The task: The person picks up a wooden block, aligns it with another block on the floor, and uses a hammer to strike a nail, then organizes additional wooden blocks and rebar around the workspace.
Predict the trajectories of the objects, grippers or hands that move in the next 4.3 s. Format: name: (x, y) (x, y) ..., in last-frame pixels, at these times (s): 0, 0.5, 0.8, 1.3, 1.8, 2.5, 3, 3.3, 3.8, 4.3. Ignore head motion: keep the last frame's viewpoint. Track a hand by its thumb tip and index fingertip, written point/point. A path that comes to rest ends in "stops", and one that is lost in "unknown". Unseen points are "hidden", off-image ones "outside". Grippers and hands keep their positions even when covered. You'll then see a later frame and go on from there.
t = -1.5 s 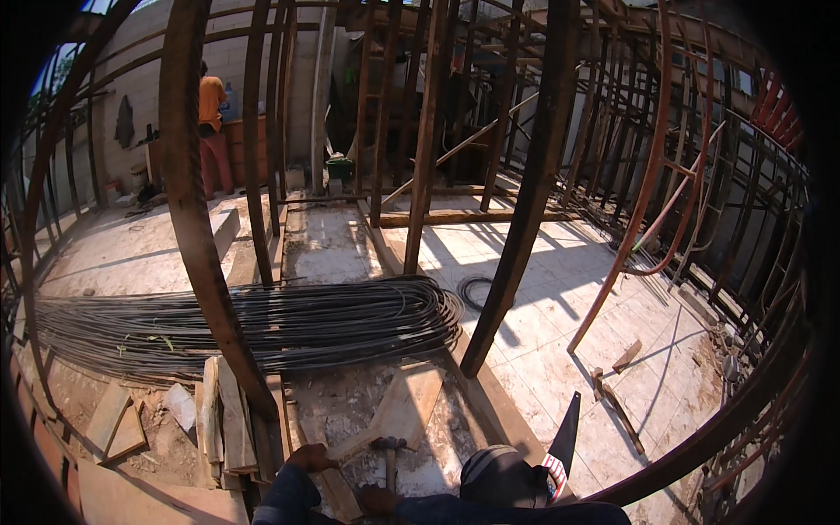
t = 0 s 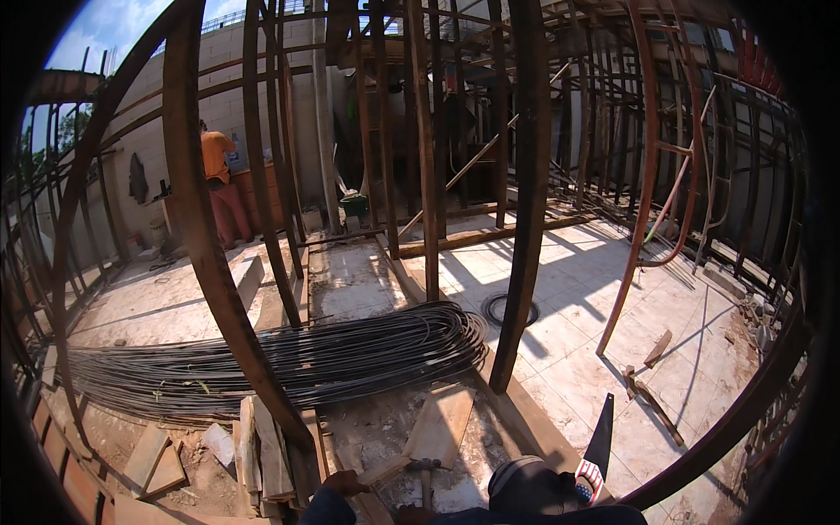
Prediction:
short wooden plank: (382, 471) (382, 472) (383, 470) (385, 470) (383, 469) (384, 470) (384, 470) (384, 471) (378, 447) (377, 454)
left hand: (372, 492)/(354, 481) (374, 492)/(356, 481) (375, 491)/(357, 480) (374, 491)/(358, 481) (374, 491)/(358, 481) (376, 492)/(358, 481) (374, 492)/(358, 481) (374, 492)/(358, 481) (375, 472)/(356, 461) (356, 480)/(348, 463)
right hand: (396, 522)/(400, 517) (395, 519)/(399, 514) (396, 518)/(400, 514) (396, 520)/(400, 515) (397, 521)/(401, 517) outside/(403, 522) outside/(404, 523) outside/(404, 524) (394, 510)/(396, 504) (377, 475)/(379, 469)

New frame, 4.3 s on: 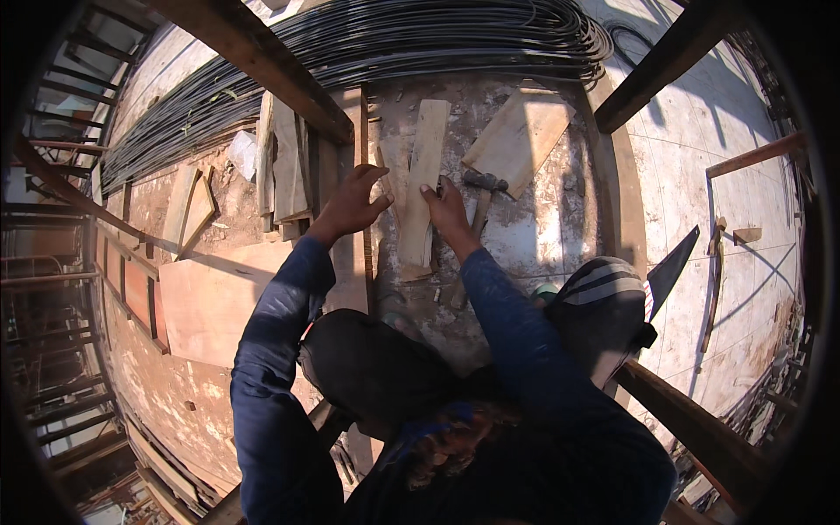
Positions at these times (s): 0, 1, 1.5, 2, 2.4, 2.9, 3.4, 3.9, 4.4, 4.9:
hammer with wooden handle: (479, 217) (479, 217) (479, 217) (479, 217) (473, 222) (465, 238) stops
wide wooden board: (517, 139) (517, 139) (517, 139) (517, 139) (517, 139) (517, 139) (517, 139) (506, 130) (405, 192) (386, 207)
short wooden plank: (427, 157) (390, 212) (302, 189) (250, 152) (259, 159) (261, 180) stops
rough wooden plank: (407, 220) (406, 218) (332, 181) (270, 154) (275, 161) hidden hidden hidden hidden hidden
left hand: (388, 196)/(382, 169) (395, 233)/(412, 238) (301, 250)/(308, 210) (261, 156)/(241, 159) (255, 159)/(259, 162) (261, 119)/(219, 119) outside/(235, 38) (230, 4)/(211, 39) (241, 35)/(187, 47) (384, 252)/(367, 213)
right hand: (420, 188)/(424, 179) (397, 246)/(415, 237) (389, 239)/(396, 197) (427, 206)/(432, 195) (469, 205)/(495, 198) (458, 258)/(475, 246) (507, 168)/(547, 177) (499, 146)/(522, 154) (430, 210)/(434, 204) (437, 244)/(456, 225)

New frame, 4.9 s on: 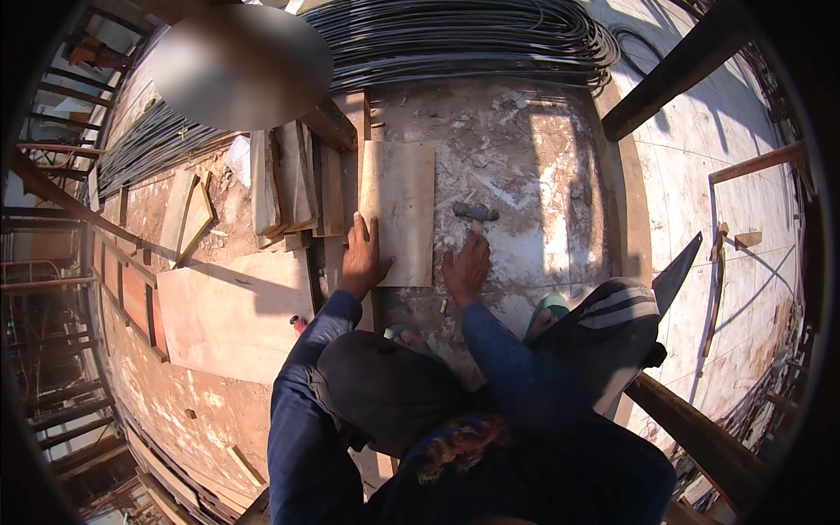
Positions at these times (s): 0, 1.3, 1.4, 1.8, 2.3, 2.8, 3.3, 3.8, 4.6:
hammer with wooden handle: (472, 239) (472, 239) (472, 239) (472, 239) (471, 255) (414, 243) (405, 247) (425, 207) (472, 202)
wide wooden board: (398, 214) (387, 226) (377, 231) (372, 230) (372, 230) (369, 234) stops
left hand: (393, 259)/(376, 220) (370, 259)/(357, 255) (366, 262)/(348, 260) (366, 265)/(335, 260) (367, 265)/(334, 257) (365, 265)/(331, 256) (368, 261)/(334, 255) (369, 263)/(337, 257) (371, 261)/(343, 250)
right hand: (447, 252)/(467, 234) (400, 303)/(414, 267) (397, 309)/(409, 272) (393, 313)/(401, 276) (458, 282)/(474, 274) (419, 265)/(429, 262) (407, 274)/(418, 269) (420, 238)/(431, 234) (460, 227)/(473, 224)

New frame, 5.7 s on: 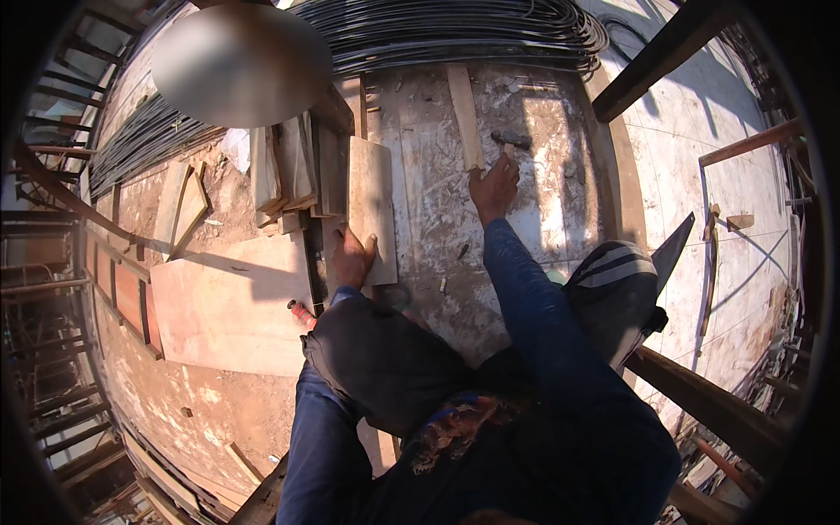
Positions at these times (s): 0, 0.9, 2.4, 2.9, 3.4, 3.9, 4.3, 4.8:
hammer with wooden handle: (504, 160) (463, 180) (454, 134) (410, 175) (384, 215) (481, 179) (514, 176) (514, 176)
wide wooden board: (371, 210) (364, 203) (371, 202) (372, 201) (357, 192) (350, 190) (338, 203) (359, 206)
narrow wooden strip: (465, 118) (467, 89) stops
narrow wooden strip: hidden hidden hidden hidden (382, 171) (382, 171) (389, 178) (467, 126)
left hand: (374, 238)/(351, 228) (368, 232)/(351, 226) (367, 233)/(353, 219) (370, 232)/(353, 215) (372, 234)/(357, 214) (364, 234)/(352, 217) (352, 245)/(336, 226) (366, 246)/(351, 228)
right hand: (475, 170)/(502, 153) (456, 213)/(464, 213) (443, 180)/(457, 175) (407, 223)/(422, 218) (399, 258)/(410, 245) (470, 213)/(488, 205) (379, 244)/(397, 238) (461, 155)/(476, 151)

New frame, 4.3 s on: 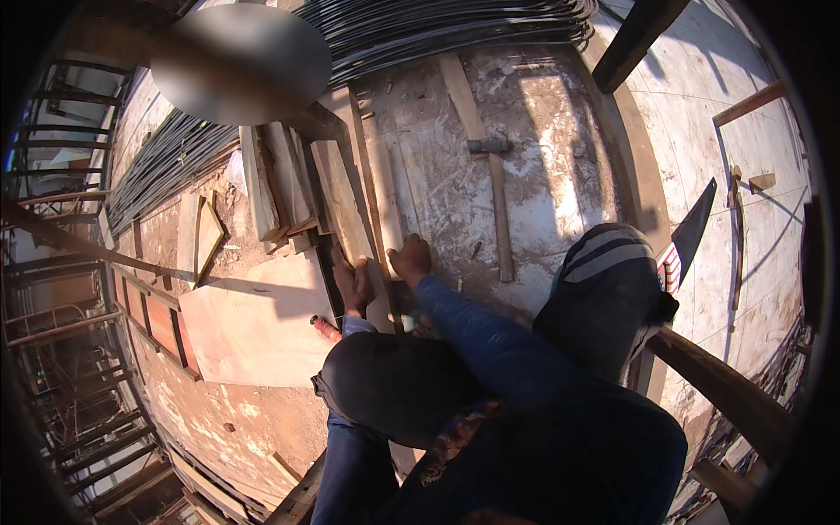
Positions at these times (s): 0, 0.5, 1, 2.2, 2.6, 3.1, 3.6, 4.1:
hammer with wooden handle: (499, 197) (499, 197) (499, 197) (483, 200) (479, 198) (482, 195) (485, 195) (497, 192)
wide wooden board: (345, 217) (367, 216) (373, 217) (377, 208) (375, 209) (379, 206) stops
narrow wooden strip: (385, 190) (460, 124) (466, 102) stops
left hand: (365, 257)/(347, 240) (378, 256)/(363, 239) (378, 253)/(365, 238) (371, 234)/(372, 218) (376, 236)/(367, 221) (383, 238)/(369, 233) (382, 238)/(375, 229) (397, 248)/(388, 223)
right hand: (394, 251)/(411, 242) (464, 151)/(479, 143) (500, 140)/(522, 130) (489, 218)/(507, 211) stops

